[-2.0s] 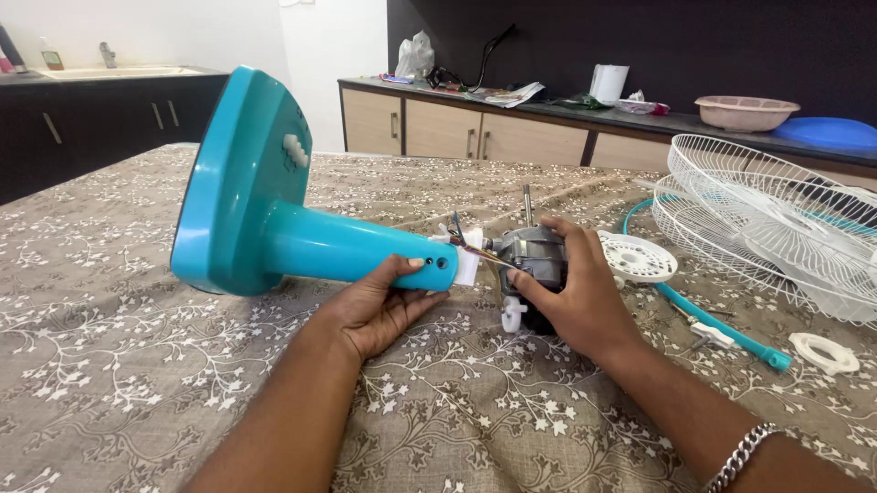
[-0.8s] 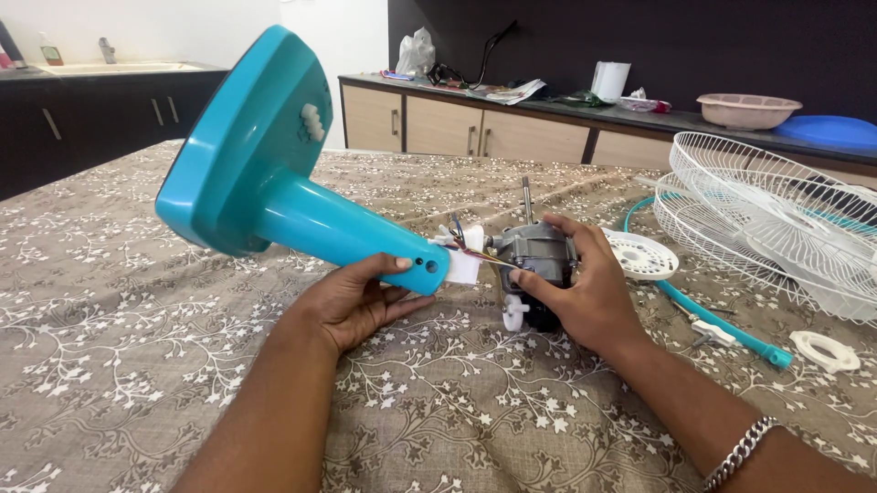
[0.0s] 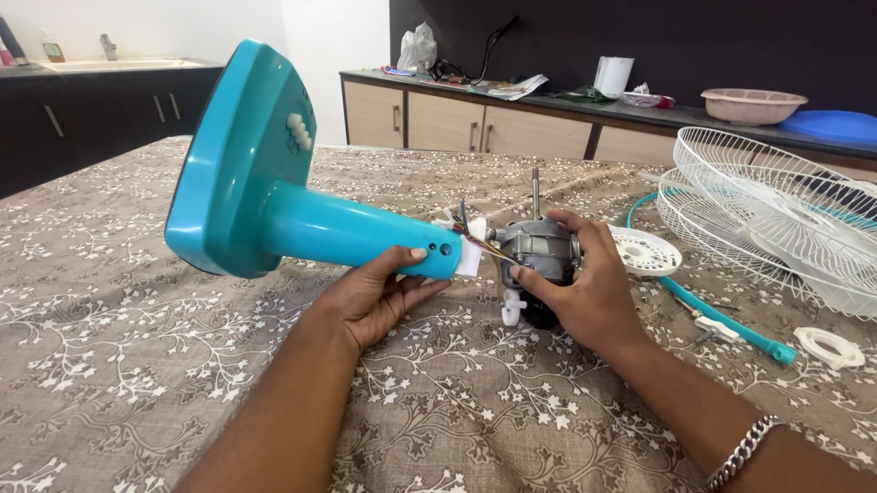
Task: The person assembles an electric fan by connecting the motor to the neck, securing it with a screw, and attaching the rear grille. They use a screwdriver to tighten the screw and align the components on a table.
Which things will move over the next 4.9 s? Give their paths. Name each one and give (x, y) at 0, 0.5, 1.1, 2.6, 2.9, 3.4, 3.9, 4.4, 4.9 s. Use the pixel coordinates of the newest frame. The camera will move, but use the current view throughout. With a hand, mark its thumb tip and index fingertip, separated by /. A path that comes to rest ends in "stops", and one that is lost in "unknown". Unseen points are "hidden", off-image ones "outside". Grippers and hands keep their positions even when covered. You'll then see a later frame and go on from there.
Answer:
teal fan base with neck: (274, 199) (277, 198) (281, 198) (287, 201) (289, 202) (290, 204) (298, 210) (301, 211) (292, 208)
left hand: (421, 255)/(422, 253) (422, 257)/(422, 257) (424, 256)/(422, 260) (419, 258)/(420, 259) (422, 257)/(423, 258) (424, 256)/(423, 256) (424, 253)/(424, 255) (427, 267)/(423, 273) (480, 314)/(447, 335)
right hand: (518, 277)/(550, 216) (520, 275)/(556, 213) (522, 277)/(554, 215) (620, 221)/(624, 227) (657, 272)/(661, 270) (741, 302)/(739, 289) (690, 312)/(700, 311) (688, 314)/(692, 314) (683, 313)/(693, 317)

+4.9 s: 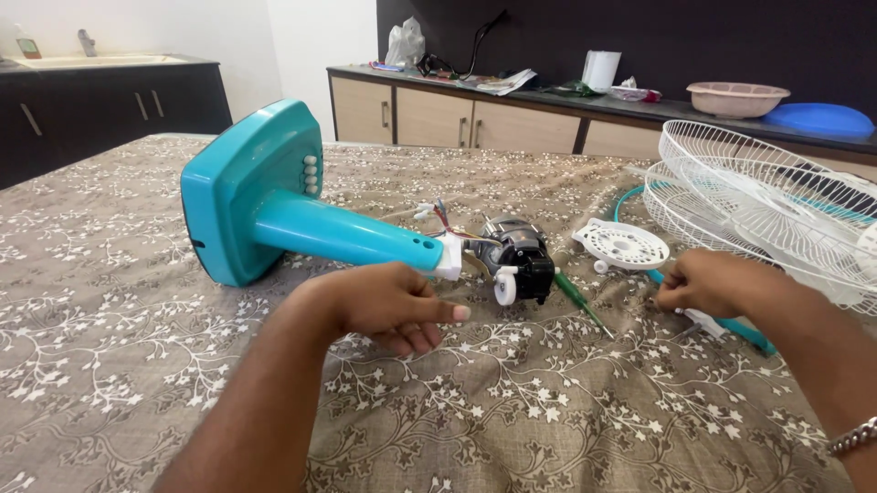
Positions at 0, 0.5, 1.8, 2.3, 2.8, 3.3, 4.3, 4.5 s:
small metal bolt: (656, 296) (541, 246) (502, 255) (481, 243) (473, 242) (501, 267) (511, 267) (499, 256)
left hand: (465, 311)/(433, 333) (517, 250)/(516, 204) (489, 259)/(489, 247) (479, 253)/(470, 232) (479, 253)/(460, 233) (482, 267)/(480, 239) (491, 280)/(499, 266) (482, 265)/(489, 249)
right hand: (666, 303)/(676, 307) (553, 225)/(563, 259) (520, 253)/(509, 282) (554, 252)/(516, 243) (546, 250)/(502, 285) (518, 263)/(506, 293) (531, 256)/(521, 288) (541, 255)/(520, 232)

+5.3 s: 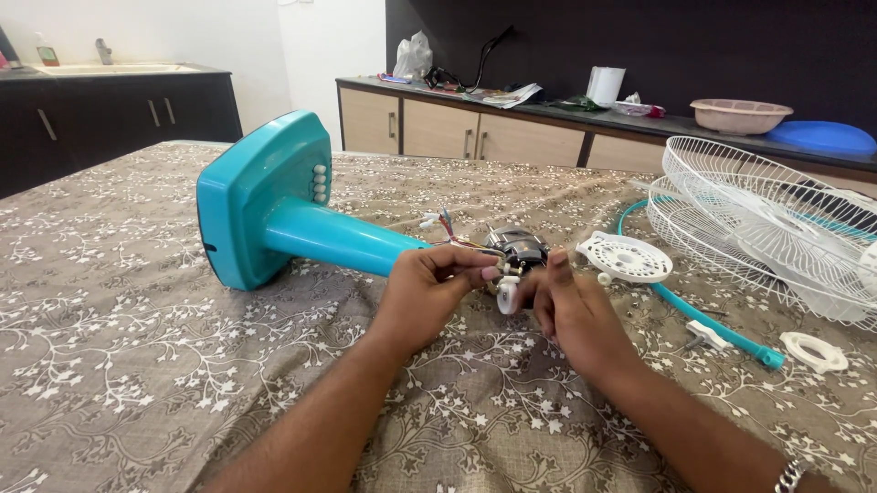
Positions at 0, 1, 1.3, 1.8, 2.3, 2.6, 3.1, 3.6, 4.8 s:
small metal bolt: (507, 268) (502, 276) (501, 266) (492, 188) (494, 226) (492, 229) (490, 235) (486, 236) (527, 233)
left hand: (488, 276)/(495, 264) (497, 286)/(504, 268) (500, 276)/(503, 256) (496, 196)/(491, 184) (486, 215)/(472, 219) (487, 223)/(475, 233) (490, 231)/(472, 240) (500, 247)/(469, 245) (508, 236)/(495, 279)
right hand: (557, 250)/(512, 297) (520, 285)/(512, 281) (520, 265)/(511, 269) (513, 189)/(504, 188) (504, 231)/(505, 224) (503, 239)/(501, 227) (499, 244)/(494, 231) (497, 243)/(495, 231) (544, 244)/(541, 231)

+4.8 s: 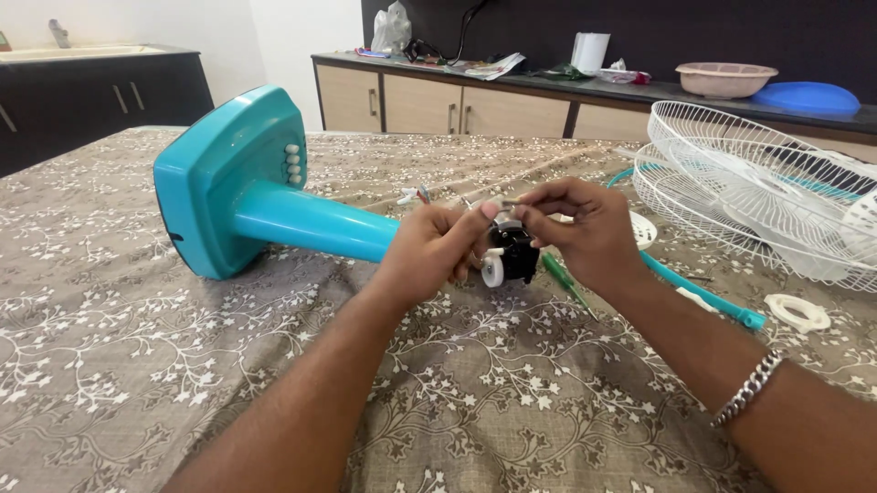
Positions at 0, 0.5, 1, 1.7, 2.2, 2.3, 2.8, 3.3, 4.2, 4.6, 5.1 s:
small metal bolt: (510, 205) (536, 223) (531, 236) (547, 220) (475, 226) (471, 234) (424, 248) (407, 254) hidden hidden hidden
left hand: (489, 208)/(478, 254) (521, 244)/(506, 211) (517, 243)/(516, 222) (533, 233)/(534, 213) (363, 180)/(310, 202) (348, 214)/(313, 249) (400, 237)/(411, 266) (386, 277)/(388, 288) (390, 267)/(396, 250) (390, 245)/(395, 241) (392, 248)/(401, 248)
right hand: (528, 216)/(525, 202) (553, 237)/(550, 226) (553, 250)/(549, 239) (554, 212)/(534, 213) (505, 235)/(477, 242) (479, 246)/(451, 251) (423, 262)/(416, 274) (415, 267)/(408, 281) (436, 235)/(444, 203) (436, 271)/(450, 210) (438, 259)/(455, 208)

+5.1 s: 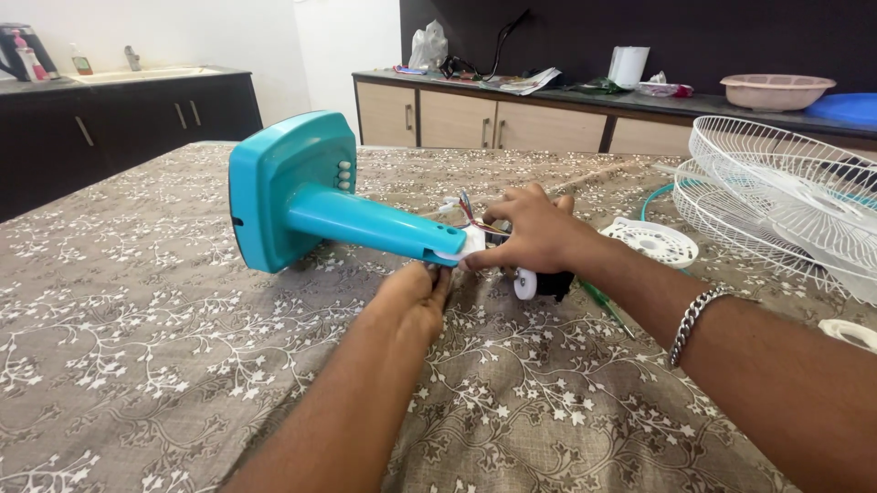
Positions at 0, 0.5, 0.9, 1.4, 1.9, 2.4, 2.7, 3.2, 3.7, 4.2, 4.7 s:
teal fan base with neck: (307, 204) (303, 210) (303, 210) (301, 212) (308, 196) (296, 207) (303, 202) (303, 200) (304, 200) (286, 201) (288, 199)
fan motor: (543, 274) (541, 280) (540, 282) (537, 285) (539, 307) stops
white wing knob screw: (744, 323) (744, 323) (744, 323) (744, 323) (744, 323) (744, 323) (744, 323) (733, 318) (696, 284) (461, 227) (450, 230)
left hand: (426, 260)/(434, 261) (422, 257)/(432, 253) (431, 227)/(436, 241) (440, 228)/(436, 243) (438, 229)/(440, 243) (437, 226)/(439, 231) (438, 229)/(443, 233) (423, 218)/(433, 233) (424, 228)/(437, 238) stops
right hand: (473, 272)/(489, 222) (467, 281)/(488, 226) (469, 286)/(487, 228) (463, 283)/(486, 222) (565, 158)/(564, 202) (664, 227)/(658, 252) (720, 264)/(738, 275) (731, 324)/(742, 323) (672, 269)/(673, 273) (460, 238)/(470, 213) (439, 247)/(444, 217)

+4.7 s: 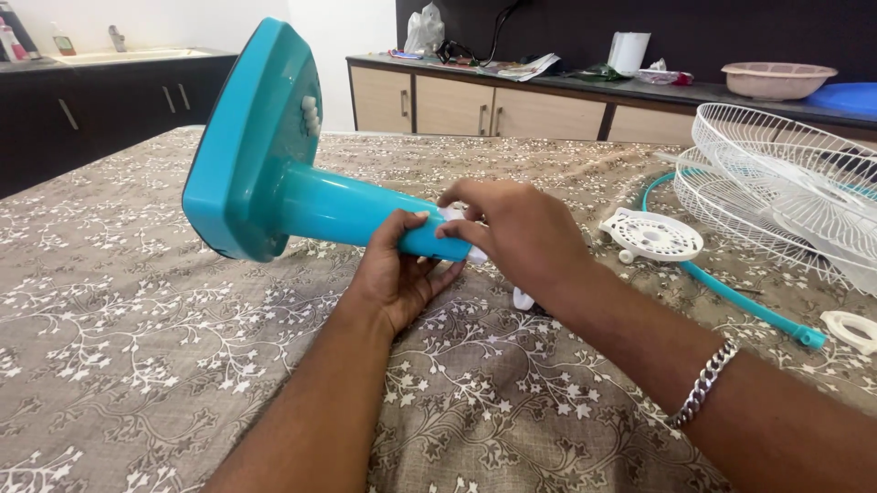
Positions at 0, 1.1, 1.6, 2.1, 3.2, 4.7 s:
teal fan base with neck: (284, 182) (291, 182) (293, 181) (294, 180) (292, 180) (315, 170)
fan motor: (532, 296) (532, 296) (532, 296) (532, 296) (532, 296) (547, 270)
right hand: (439, 235)/(445, 204) (474, 239)/(456, 195) (447, 230)/(484, 225) (457, 242)/(454, 214) (468, 232)/(451, 191) (449, 239)/(457, 225)

